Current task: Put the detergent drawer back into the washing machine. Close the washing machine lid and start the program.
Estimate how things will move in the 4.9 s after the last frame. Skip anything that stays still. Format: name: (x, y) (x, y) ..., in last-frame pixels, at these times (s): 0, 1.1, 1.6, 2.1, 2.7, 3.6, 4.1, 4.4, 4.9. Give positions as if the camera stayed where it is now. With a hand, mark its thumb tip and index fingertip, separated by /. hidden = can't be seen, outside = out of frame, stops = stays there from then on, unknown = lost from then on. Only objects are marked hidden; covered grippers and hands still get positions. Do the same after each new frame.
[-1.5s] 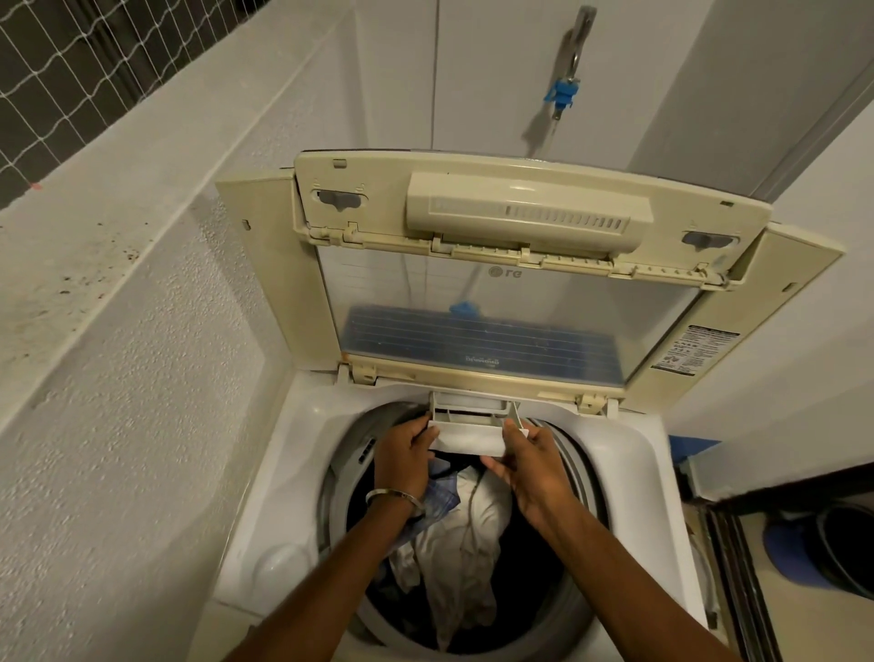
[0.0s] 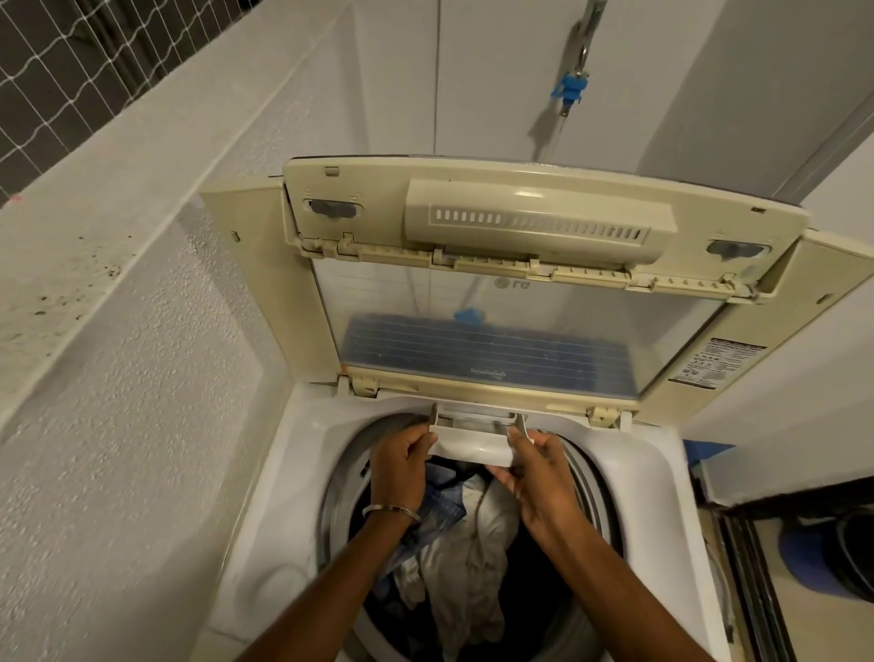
white detergent drawer: (477, 437) (478, 429) (478, 419) (478, 417) (479, 413) (480, 423) stops
left hand: (430, 434)/(430, 423) (444, 458)/(446, 450) (455, 443)/(453, 426) (454, 430)/(454, 425) (467, 429)/(465, 419) (447, 439)/(457, 440) (465, 397)/(472, 409) (504, 283)/(503, 312) (464, 237)/(460, 164)
right hand: (509, 432)/(517, 439) (489, 466)/(489, 451) (488, 446)/(487, 432) (490, 439)/(485, 429) (480, 440)/(479, 426) (496, 453)/(491, 441) (530, 417)/(522, 442) (555, 314)/(551, 282) (557, 242)/(582, 150)

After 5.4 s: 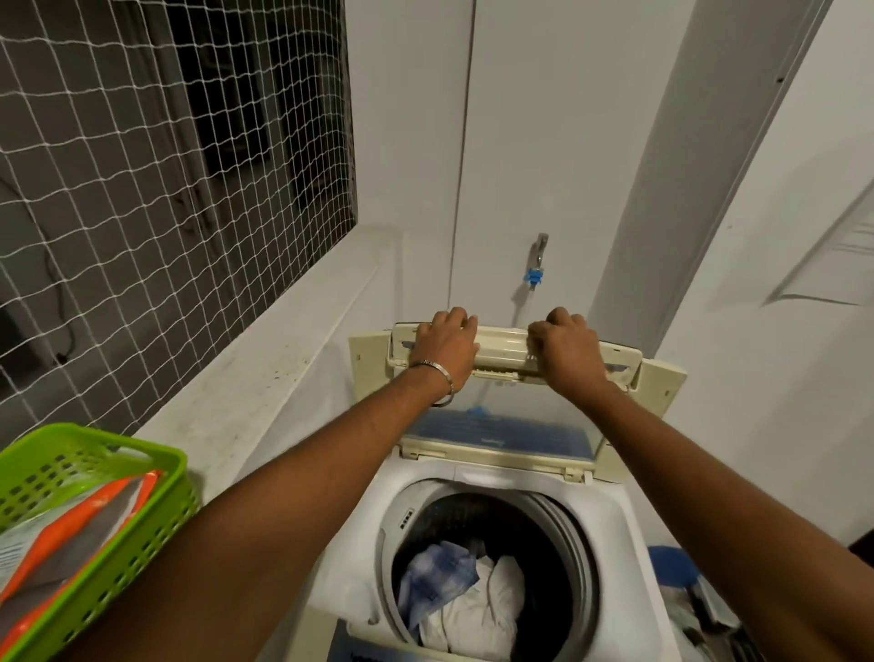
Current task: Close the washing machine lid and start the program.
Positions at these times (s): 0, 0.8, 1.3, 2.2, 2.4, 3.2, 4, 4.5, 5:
folding washing machine lid: (505, 394) (498, 485) (491, 531) (488, 554) stops
left hand: (475, 340)/(473, 318) (458, 519)/(455, 503) (441, 638)/(442, 629) outside/(447, 628) outside outside outside outside outside
right hand: (534, 347)/(532, 333) (555, 555)/(544, 535) outside/(523, 646) outside/(509, 647) outside outside outside outside outside

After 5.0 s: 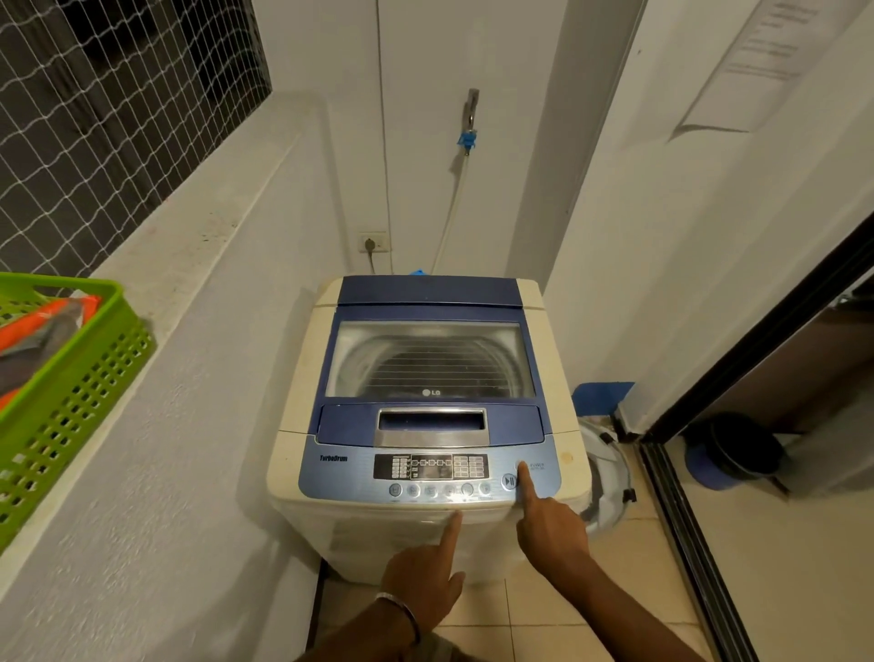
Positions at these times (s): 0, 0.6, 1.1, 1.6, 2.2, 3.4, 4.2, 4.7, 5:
left hand: (468, 565)/(458, 500) (447, 554)/(437, 491) (447, 560)/(438, 496) (437, 554)/(419, 487) (440, 557)/(424, 486) (435, 548)/(417, 481) (421, 547)/(409, 478) (422, 508)/(404, 453) (420, 511)/(406, 463)
right hand: (528, 506)/(531, 455) (522, 516)/(530, 458) (525, 512)/(527, 460) (523, 510)/(528, 456) (525, 509)/(528, 455) (526, 524)/(535, 464) (517, 528)/(525, 471) (490, 500)/(495, 455) (481, 502)/(487, 460)

